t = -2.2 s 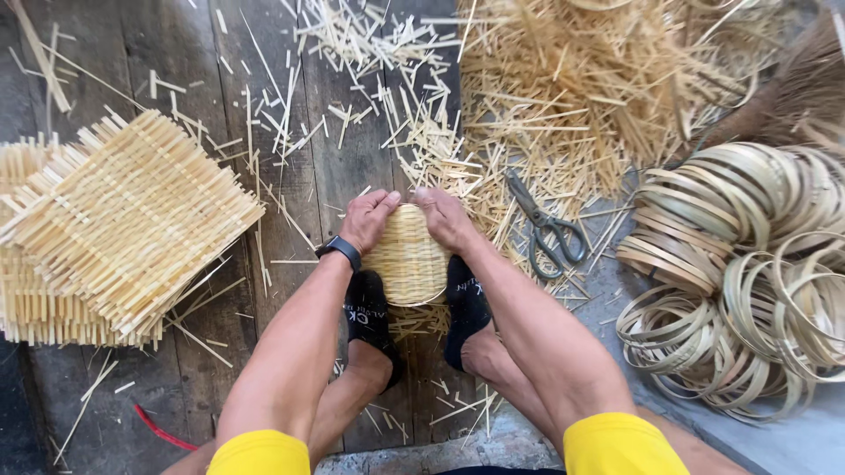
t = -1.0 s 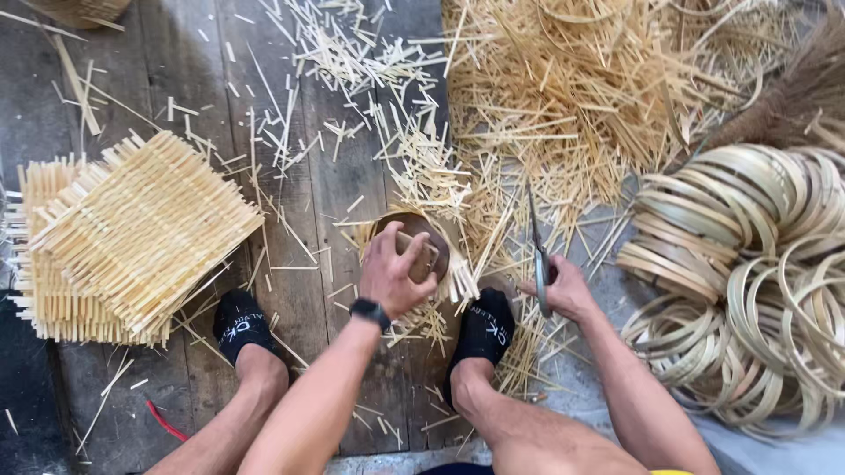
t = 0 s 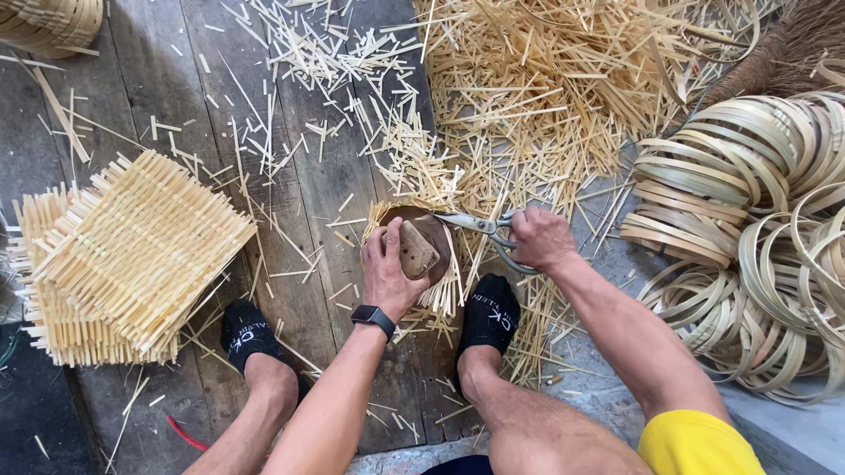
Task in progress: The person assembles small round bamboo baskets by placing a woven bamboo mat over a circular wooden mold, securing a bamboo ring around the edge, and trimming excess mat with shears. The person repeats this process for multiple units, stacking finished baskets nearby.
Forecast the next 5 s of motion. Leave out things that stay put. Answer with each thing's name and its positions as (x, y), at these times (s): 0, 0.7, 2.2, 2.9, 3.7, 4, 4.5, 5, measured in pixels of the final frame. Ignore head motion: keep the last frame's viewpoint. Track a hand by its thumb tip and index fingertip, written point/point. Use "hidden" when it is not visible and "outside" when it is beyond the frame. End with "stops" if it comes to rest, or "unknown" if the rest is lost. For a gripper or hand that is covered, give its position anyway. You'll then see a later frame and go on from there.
metal shears: (491, 228) (474, 226) (475, 228) (464, 224) (470, 228) (505, 194) (544, 194) (544, 194)
round wooden mold: (413, 245) (411, 248) (403, 253) (404, 252) (411, 259) (415, 254) (428, 268) (428, 268)
small round bamboo basket: (413, 249) (409, 247) (402, 249) (402, 250) (411, 255) (415, 251) (429, 261) (432, 262)
left hand: (431, 279)/(398, 219) (424, 274)/(395, 221) (411, 288)/(407, 232) (417, 279)/(394, 224) (398, 285)/(426, 239) (416, 290)/(418, 233) (415, 226)/(409, 219) (392, 221)/(381, 216)
right hand: (509, 228)/(517, 227) (503, 228)/(514, 225) (502, 229)/(510, 221) (490, 227)/(499, 215) (487, 241)/(505, 216) (513, 218)/(527, 206) (457, 247)/(464, 241) (463, 253)/(474, 242)

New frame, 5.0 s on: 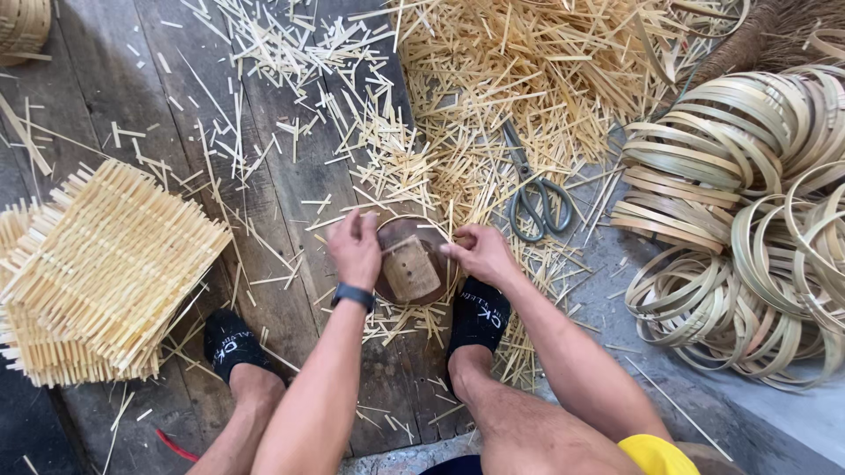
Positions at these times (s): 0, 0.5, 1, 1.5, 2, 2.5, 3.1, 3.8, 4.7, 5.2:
round wooden mold: (411, 263) (411, 263) (404, 256) (420, 264) (427, 276) (462, 262) (381, 266) (372, 248) hidden hidden
small round bamboo basket: (411, 260) (402, 269) (389, 267) (366, 270) (358, 263) (322, 295) outside stops
square woven bamboo mat: (116, 261) (116, 261) (116, 261) (116, 261) (116, 261) (116, 261) (116, 261) (105, 245) (355, 253) (346, 245)
left hand: (370, 217)/(359, 212) (377, 266)/(369, 261) (399, 285)/(402, 280) (392, 271)/(381, 253) (323, 231)/(335, 264) (325, 301)/(316, 281) (342, 257)/(337, 248) (180, 287)/(135, 261) (336, 286)/(308, 262) (310, 263)/(300, 250)
right hand: (445, 247)/(456, 235) (449, 256)/(452, 250) (438, 273)/(438, 276) (411, 282)/(435, 254) (438, 282)/(435, 254) (482, 268)/(473, 252) (422, 259)/(402, 260) (411, 269)/(411, 281) (404, 246)/(406, 232) (424, 233)/(439, 207)

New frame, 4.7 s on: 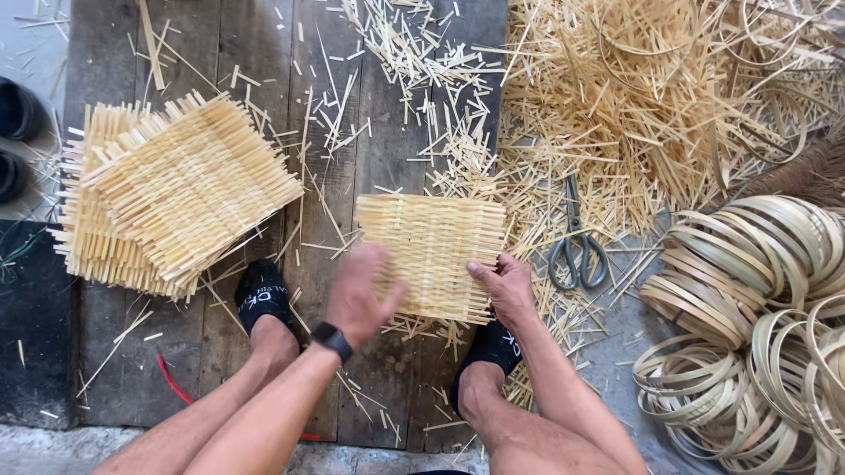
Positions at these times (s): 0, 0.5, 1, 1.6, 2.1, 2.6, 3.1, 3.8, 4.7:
thin bamboo ring: hidden hidden outside (596, 433) (500, 416) (456, 314) (444, 275) (438, 248) (443, 252)
left hand: (399, 284)/(382, 254) (373, 258)/(363, 246) (372, 242)/(354, 229) (547, 316)/(562, 326) (417, 239)/(432, 318) (386, 239)/(402, 261) (373, 211)/(376, 242) (396, 243)/(392, 234) (398, 244)/(393, 239)
right hand: (467, 265)/(469, 255) (492, 258)/(508, 240) (818, 352)/(833, 351) (577, 368)/(583, 336) (456, 329)/(448, 325) (548, 262)/(511, 259) (540, 241)/(498, 239) (486, 245)/(489, 237) (489, 247)/(493, 242)

